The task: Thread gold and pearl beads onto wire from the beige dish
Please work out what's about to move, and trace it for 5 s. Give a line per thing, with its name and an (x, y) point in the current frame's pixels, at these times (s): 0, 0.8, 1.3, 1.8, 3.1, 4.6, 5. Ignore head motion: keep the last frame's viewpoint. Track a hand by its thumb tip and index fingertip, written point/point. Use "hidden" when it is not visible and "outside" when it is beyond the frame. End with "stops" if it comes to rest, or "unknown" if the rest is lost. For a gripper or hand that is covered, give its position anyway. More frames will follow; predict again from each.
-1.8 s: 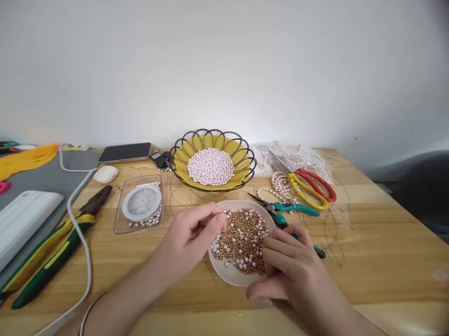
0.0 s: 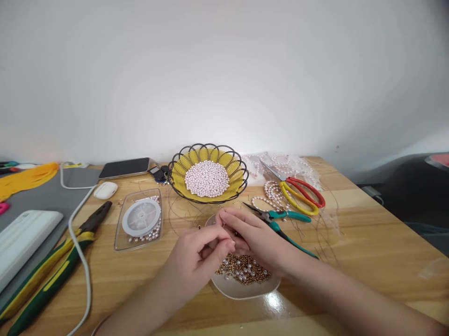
thin beading wire with threaded beads: (232, 242) (241, 255) (243, 259) (246, 261) (247, 263) (247, 257) (248, 255)
left hand: (231, 242)/(229, 259) (236, 259)/(227, 276) (237, 258)/(231, 280) (238, 259)/(232, 283) (241, 264)/(231, 288) (239, 249)/(234, 278) (239, 248)/(235, 278)
right hand: (217, 210)/(221, 228) (231, 202)/(221, 218) (231, 203)/(222, 219) (231, 204)/(222, 219) (235, 205)/(225, 218) (240, 205)/(230, 217) (241, 204)/(229, 217)

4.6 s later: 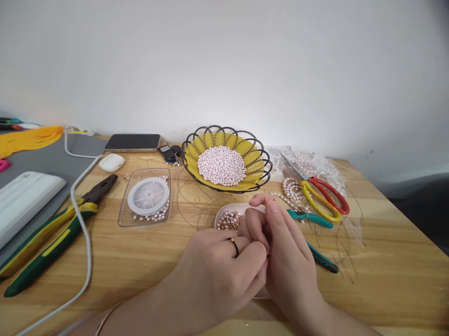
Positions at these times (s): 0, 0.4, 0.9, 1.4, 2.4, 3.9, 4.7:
thin beading wire with threaded beads: (268, 257) (269, 255) (271, 256) (270, 259) (240, 220) stops
left hand: (260, 247)/(249, 276) (260, 246)/(249, 276) (261, 256)/(253, 281) (261, 259)/(254, 284) (239, 224)/(230, 246) (235, 222)/(232, 241) (236, 222)/(232, 242)
right hand: (267, 197)/(252, 209) (267, 197)/(251, 209) (267, 196)/(251, 209) (263, 192)/(250, 207) (260, 210)/(261, 220) (252, 222)/(254, 228) (266, 220)/(261, 225)

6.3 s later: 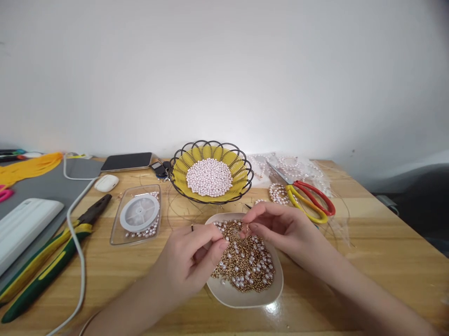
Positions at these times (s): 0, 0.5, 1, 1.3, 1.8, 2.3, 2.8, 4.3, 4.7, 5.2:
thin beading wire with threaded beads: (225, 238) (233, 249) (235, 255) (240, 265) (243, 270) (243, 272) stops
small pinch of gold beads: (245, 230) (256, 227) (259, 233) (257, 246) (254, 252) stops
left hand: (221, 239)/(217, 259) (228, 253)/(222, 272) (230, 258)/(224, 276) (236, 268)/(224, 285) (240, 277)/(231, 295) (240, 277)/(236, 295) (241, 277)/(240, 294) (242, 280)/(232, 296) stops
right hand: (247, 226)/(246, 226) (256, 224)/(255, 220) (255, 232)/(262, 226) (255, 243)/(259, 236) (252, 247)/(255, 241) (252, 250)/(256, 244) (253, 250)/(256, 244) stops

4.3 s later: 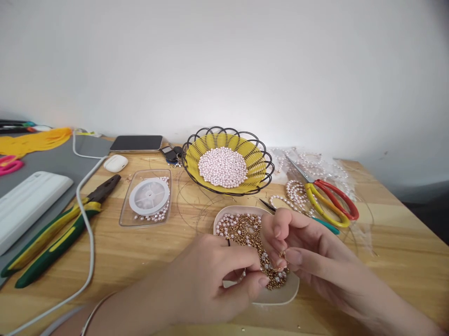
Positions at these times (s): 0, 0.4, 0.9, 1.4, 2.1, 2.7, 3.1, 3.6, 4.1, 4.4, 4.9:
left hand: (259, 277)/(247, 292) (259, 278)/(246, 292) (258, 278)/(247, 293) (259, 276)/(247, 290) (260, 278)/(246, 293) (259, 277)/(246, 294) (258, 276)/(244, 291) (257, 276)/(243, 290) (257, 277)/(242, 290) (262, 281)/(243, 295) (267, 289)/(244, 301)
right hand: (283, 252)/(283, 243) (284, 252)/(284, 244) (284, 251)/(283, 241) (282, 251)/(284, 244) (283, 250)/(284, 243) (284, 250)/(286, 243) (283, 250)/(285, 246) (280, 250)/(283, 246) (281, 248)/(285, 246) (286, 251)/(286, 249) (290, 253)/(292, 251)

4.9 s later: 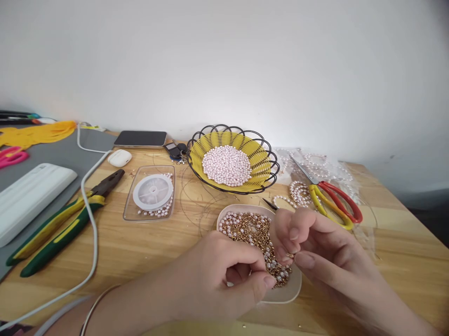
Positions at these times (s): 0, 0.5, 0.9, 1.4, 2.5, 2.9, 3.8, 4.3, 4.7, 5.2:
thin beading wire with threaded beads: (267, 271) (272, 280) (270, 277) (258, 255) (261, 259) (260, 258) stops
small pinch of gold beads: (292, 257) (289, 250) (293, 249) hidden (266, 258) (275, 254) (268, 258) (272, 245) (272, 248) (272, 250)
left hand: (270, 287)/(248, 298) (271, 295)/(248, 302) (269, 289)/(249, 301) (259, 261)/(238, 275) (264, 269)/(248, 285) (258, 265)/(241, 278) (256, 263)/(237, 275) (258, 264)/(237, 275) (258, 266)/(237, 277) (261, 268)/(239, 278)
right hand: (297, 252)/(299, 249) (290, 244)/(293, 242) (294, 242)/(297, 241) (268, 229)/(262, 229) (263, 255)/(264, 260) (274, 247)/(276, 261) (269, 250)/(277, 266) (272, 240)/(275, 244) (271, 241)/(273, 252) (271, 244)/(273, 256)

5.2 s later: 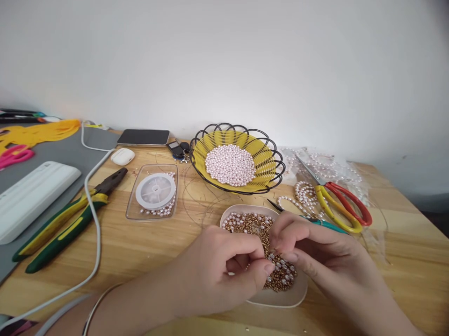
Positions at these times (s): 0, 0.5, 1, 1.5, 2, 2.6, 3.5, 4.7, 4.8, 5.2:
thin beading wire with threaded beads: (267, 258) (267, 259) (267, 259) (267, 259) (270, 264) (272, 269) (247, 221) (249, 225) stops
small pinch of gold beads: (279, 253) (277, 255) (277, 254) (301, 247) (304, 262) (299, 269) hidden hidden hidden hidden
left hand: (266, 270)/(243, 280) (267, 273)/(243, 282) (267, 270)/(244, 282) (269, 270)/(246, 282) (271, 277)/(249, 289) (274, 284)/(252, 294) (249, 225)/(236, 247) (252, 231)/(236, 252) stops
right hand: (277, 246)/(279, 259) (274, 251)/(277, 258) (276, 250)/(280, 258) (300, 238)/(299, 241) (308, 238)/(305, 246) (302, 229)/(301, 238) (254, 258)/(242, 262) (245, 258)/(238, 264) (243, 258)/(234, 264) (244, 254)/(240, 264)

